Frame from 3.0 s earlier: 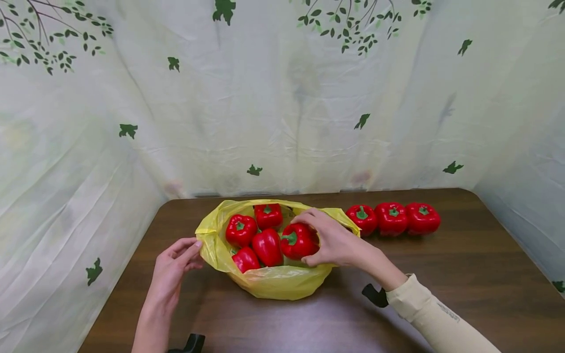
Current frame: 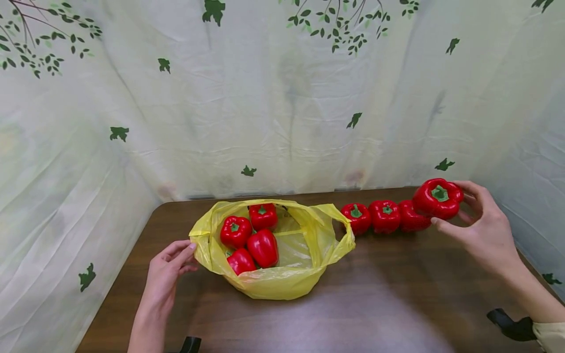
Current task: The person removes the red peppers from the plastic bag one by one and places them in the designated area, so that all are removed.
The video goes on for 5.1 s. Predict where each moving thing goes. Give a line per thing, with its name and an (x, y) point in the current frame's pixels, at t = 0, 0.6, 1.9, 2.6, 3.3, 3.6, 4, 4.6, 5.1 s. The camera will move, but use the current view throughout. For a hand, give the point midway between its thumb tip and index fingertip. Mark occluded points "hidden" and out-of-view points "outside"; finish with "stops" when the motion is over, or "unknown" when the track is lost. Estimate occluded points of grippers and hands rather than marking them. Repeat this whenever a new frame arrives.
red bell pepper: (438, 199) (459, 203) (449, 216) (443, 216) stops
right hand: (434, 202) (455, 202) (443, 214) (438, 213) (447, 204) (443, 199) (419, 201) (385, 204) (340, 214)

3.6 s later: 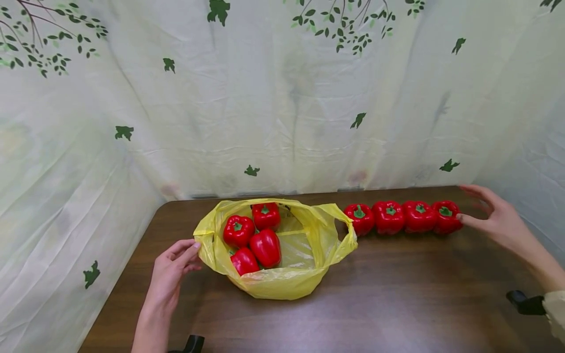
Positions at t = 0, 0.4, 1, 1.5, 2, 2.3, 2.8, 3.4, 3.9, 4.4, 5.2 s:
right hand: (447, 200) (423, 202) (389, 205) (343, 214) (298, 211) (275, 206) (254, 211) (256, 210) (256, 215) (254, 215) (250, 215)

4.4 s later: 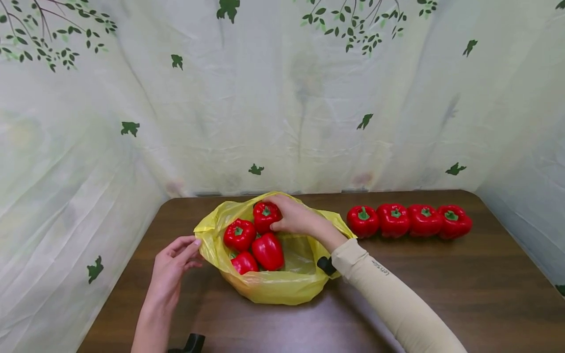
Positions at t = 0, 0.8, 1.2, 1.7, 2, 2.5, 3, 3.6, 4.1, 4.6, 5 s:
red bell pepper: (267, 216) (261, 216) (263, 216) (285, 215) (302, 215) (336, 210) (366, 218) (385, 237) (378, 247) (374, 245) (373, 245)
right hand: (258, 214) (254, 214) (258, 215) (280, 215) (297, 215) (331, 211) (360, 220) (380, 235) (373, 245) (368, 242) (368, 243)

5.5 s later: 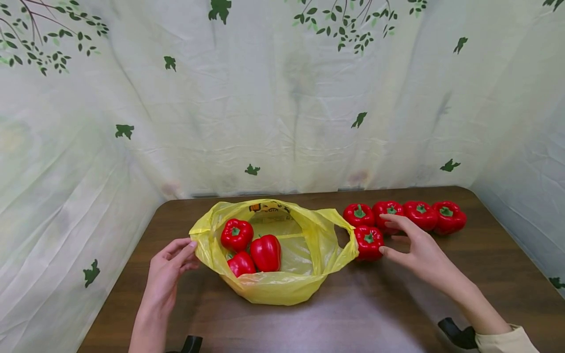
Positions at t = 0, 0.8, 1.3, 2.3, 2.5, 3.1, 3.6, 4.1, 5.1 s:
red bell pepper: (266, 253) (266, 253) (266, 253) (266, 253) (265, 253) (265, 253) (264, 250) (267, 244) (296, 236)
right hand: (370, 233) (328, 231) (299, 238) (260, 239) (259, 240) (259, 245) (258, 240) (262, 237) (293, 236)

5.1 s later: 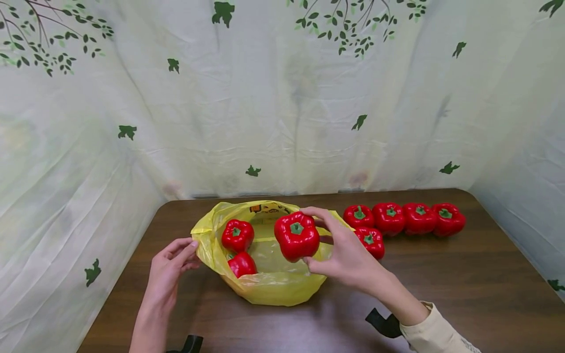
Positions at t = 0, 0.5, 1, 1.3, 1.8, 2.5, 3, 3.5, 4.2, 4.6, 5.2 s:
red bell pepper: (297, 236) (333, 231) (374, 233) (393, 237) (415, 244) (406, 245) (400, 243) (401, 243) (394, 245) stops
right hand: (294, 236) (331, 232) (370, 235) (389, 237) (409, 246) (401, 246) (395, 244) (397, 245) (384, 232) (352, 230) (303, 230)

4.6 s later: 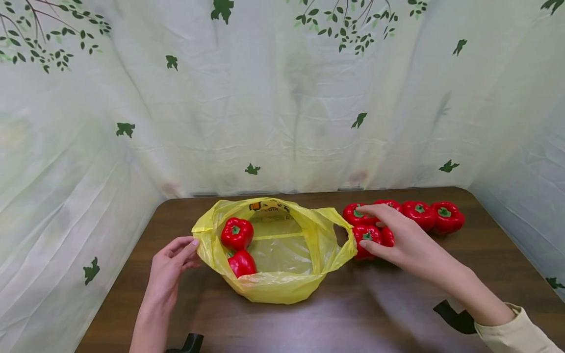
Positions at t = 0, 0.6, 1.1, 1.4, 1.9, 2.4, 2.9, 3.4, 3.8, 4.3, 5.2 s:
red bell pepper: (237, 233) (237, 233) (237, 233) (237, 233) (237, 233) (236, 234) (236, 236) (237, 230) (237, 220) (240, 222) (282, 225)
right hand: (352, 229) (303, 229) (264, 218) (244, 214) (230, 225) (226, 231) (229, 232) (231, 227) (232, 219) (236, 222) (278, 224)

